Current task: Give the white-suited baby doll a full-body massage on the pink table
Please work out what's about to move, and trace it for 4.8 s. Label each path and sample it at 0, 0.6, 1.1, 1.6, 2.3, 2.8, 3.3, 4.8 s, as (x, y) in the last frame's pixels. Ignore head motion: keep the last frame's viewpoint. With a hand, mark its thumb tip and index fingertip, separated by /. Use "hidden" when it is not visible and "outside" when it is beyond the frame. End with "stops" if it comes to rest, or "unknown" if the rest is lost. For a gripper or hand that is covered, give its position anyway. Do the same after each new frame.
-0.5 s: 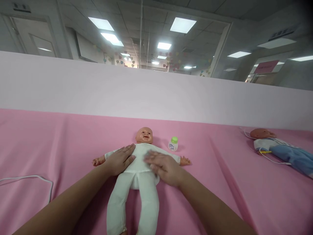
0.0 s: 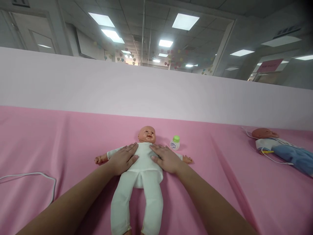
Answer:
left hand: (138, 157)/(139, 146) (126, 154)/(128, 146) (111, 151)/(107, 153) (114, 147)/(110, 144) (109, 146)/(107, 143) (108, 145)/(108, 142) (108, 144)/(108, 143) (110, 144)/(109, 144)
right hand: (152, 157)/(150, 146) (166, 155)/(165, 154) (183, 165)/(185, 162) (183, 159)/(184, 159) (184, 153)/(181, 152) (187, 156)/(184, 152) (186, 149)/(184, 153) (186, 149)/(185, 154)

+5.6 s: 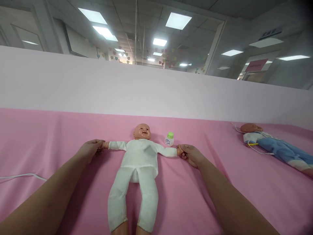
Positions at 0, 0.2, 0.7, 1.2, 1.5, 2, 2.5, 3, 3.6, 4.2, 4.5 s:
right hand: (180, 145)/(177, 148) (179, 150)/(177, 148) (177, 146)/(176, 151) (176, 149)/(173, 145) (173, 147)/(173, 148) (168, 142)/(170, 137) (171, 144)/(175, 142) (153, 160)/(145, 156) (172, 143)/(176, 138) (162, 148)/(164, 138) (152, 161)/(142, 160)

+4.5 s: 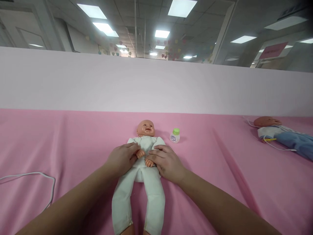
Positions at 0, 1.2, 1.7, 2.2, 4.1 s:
left hand: (138, 154)/(139, 155) (135, 147)/(136, 144) (137, 148)/(136, 147) (114, 139)/(112, 139) (112, 138)/(112, 138)
right hand: (156, 160)/(146, 159) (165, 154)/(163, 145) (163, 157)/(159, 151) unknown

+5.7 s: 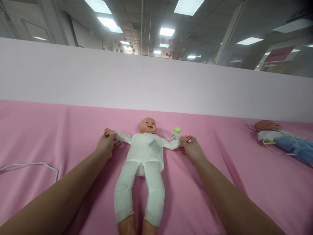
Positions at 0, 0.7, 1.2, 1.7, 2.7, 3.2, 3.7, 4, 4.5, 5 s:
left hand: (117, 134)/(114, 133) (137, 147)/(142, 146) (122, 134)/(121, 134) (120, 133)/(118, 134) (137, 144)/(138, 142) (115, 134)/(116, 136) (111, 134)/(105, 133) (114, 138)/(113, 139) (122, 169)/(125, 160) unknown

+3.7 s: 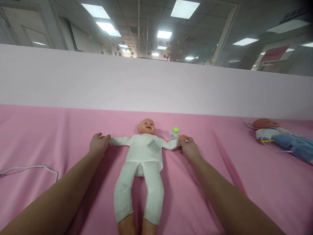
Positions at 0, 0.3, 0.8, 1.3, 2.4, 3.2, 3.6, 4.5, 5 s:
left hand: (110, 136)/(105, 134) (113, 140)/(113, 140) (121, 169)/(124, 160) unknown
right hand: (178, 140)/(183, 137) (178, 140)/(182, 136) (176, 139)/(180, 135) (175, 140)/(179, 135) (176, 138)/(181, 133) (159, 157)/(153, 153) (178, 139)/(180, 138) (160, 154)/(154, 148) (164, 150)/(162, 143)

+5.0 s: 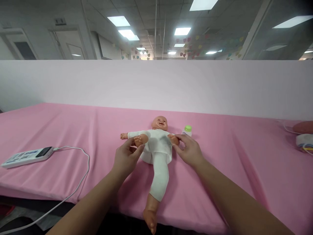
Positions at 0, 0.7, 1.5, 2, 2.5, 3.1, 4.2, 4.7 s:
left hand: (144, 145)/(142, 144) (119, 203)/(121, 190) (147, 147)/(145, 141) (120, 186)/(117, 174) unknown
right hand: (175, 144)/(173, 137) (190, 139)/(194, 136) (170, 148)/(165, 144) (193, 138)/(199, 136) (192, 135)/(201, 130) (168, 148)/(162, 144) (187, 136)/(196, 127) (167, 148)/(161, 145)

